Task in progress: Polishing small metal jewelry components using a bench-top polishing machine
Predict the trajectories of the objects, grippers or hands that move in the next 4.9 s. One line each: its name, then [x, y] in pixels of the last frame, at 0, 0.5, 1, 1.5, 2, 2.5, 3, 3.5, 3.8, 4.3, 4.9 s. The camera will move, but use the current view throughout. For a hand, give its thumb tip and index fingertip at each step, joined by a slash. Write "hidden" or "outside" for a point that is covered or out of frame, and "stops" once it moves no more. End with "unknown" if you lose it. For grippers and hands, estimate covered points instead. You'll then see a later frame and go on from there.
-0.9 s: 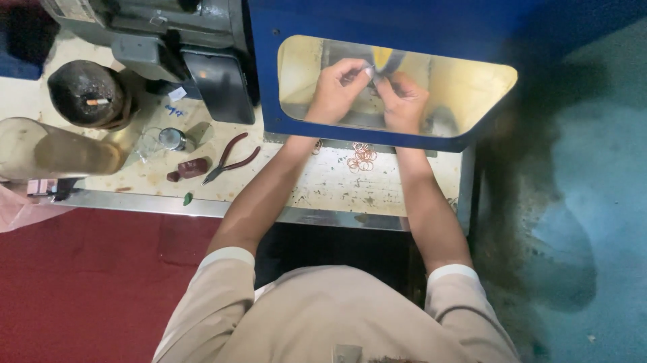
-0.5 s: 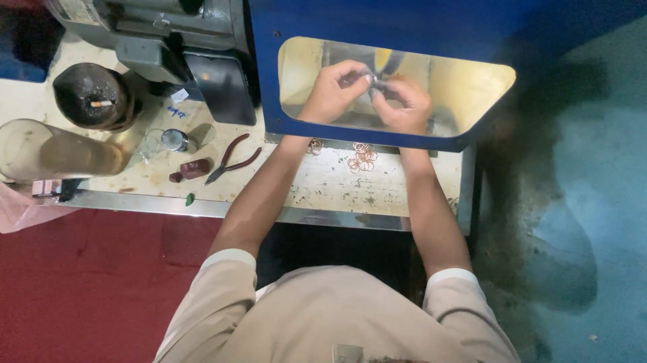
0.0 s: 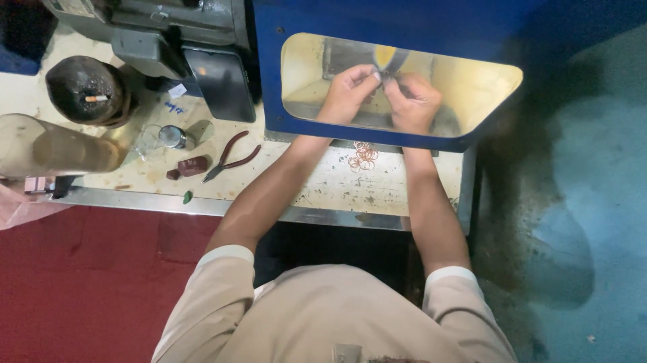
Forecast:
small metal ring: hidden hidden hidden hidden hidden hidden [372, 74] [373, 68] [356, 51] [350, 48] [343, 45]
left hand: [380, 76]/[385, 74] [374, 72]/[377, 72] [370, 75]/[372, 81] [370, 70]/[374, 72] [324, 42]/[327, 53] [330, 43]/[330, 48] [368, 73]/[374, 73] [369, 69]/[373, 72] [351, 52]/[354, 55] [325, 39]/[331, 61] [342, 46]/[343, 52]
right hand: [386, 76]/[385, 80] [380, 70]/[382, 87] [375, 78]/[374, 84] [376, 77]/[376, 79] [333, 131]/[334, 133] [359, 136]/[367, 145] [375, 72]/[376, 81] [379, 71]/[376, 80] [378, 75]/[377, 78] [375, 75]/[370, 72] [375, 73]/[402, 54]

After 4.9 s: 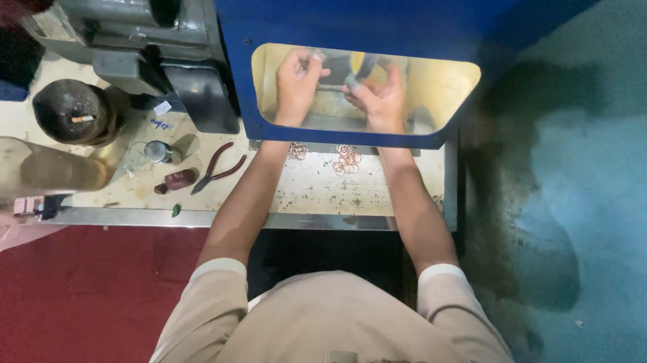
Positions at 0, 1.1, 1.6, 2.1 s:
small metal ring: [318, 54] [353, 86] [351, 79] [352, 80]
left hand: [318, 56]/[319, 61] [349, 86]/[350, 83] [349, 77]/[351, 76] [347, 78]/[351, 82]
right hand: [349, 79]/[376, 60] [353, 85]/[355, 88] stops

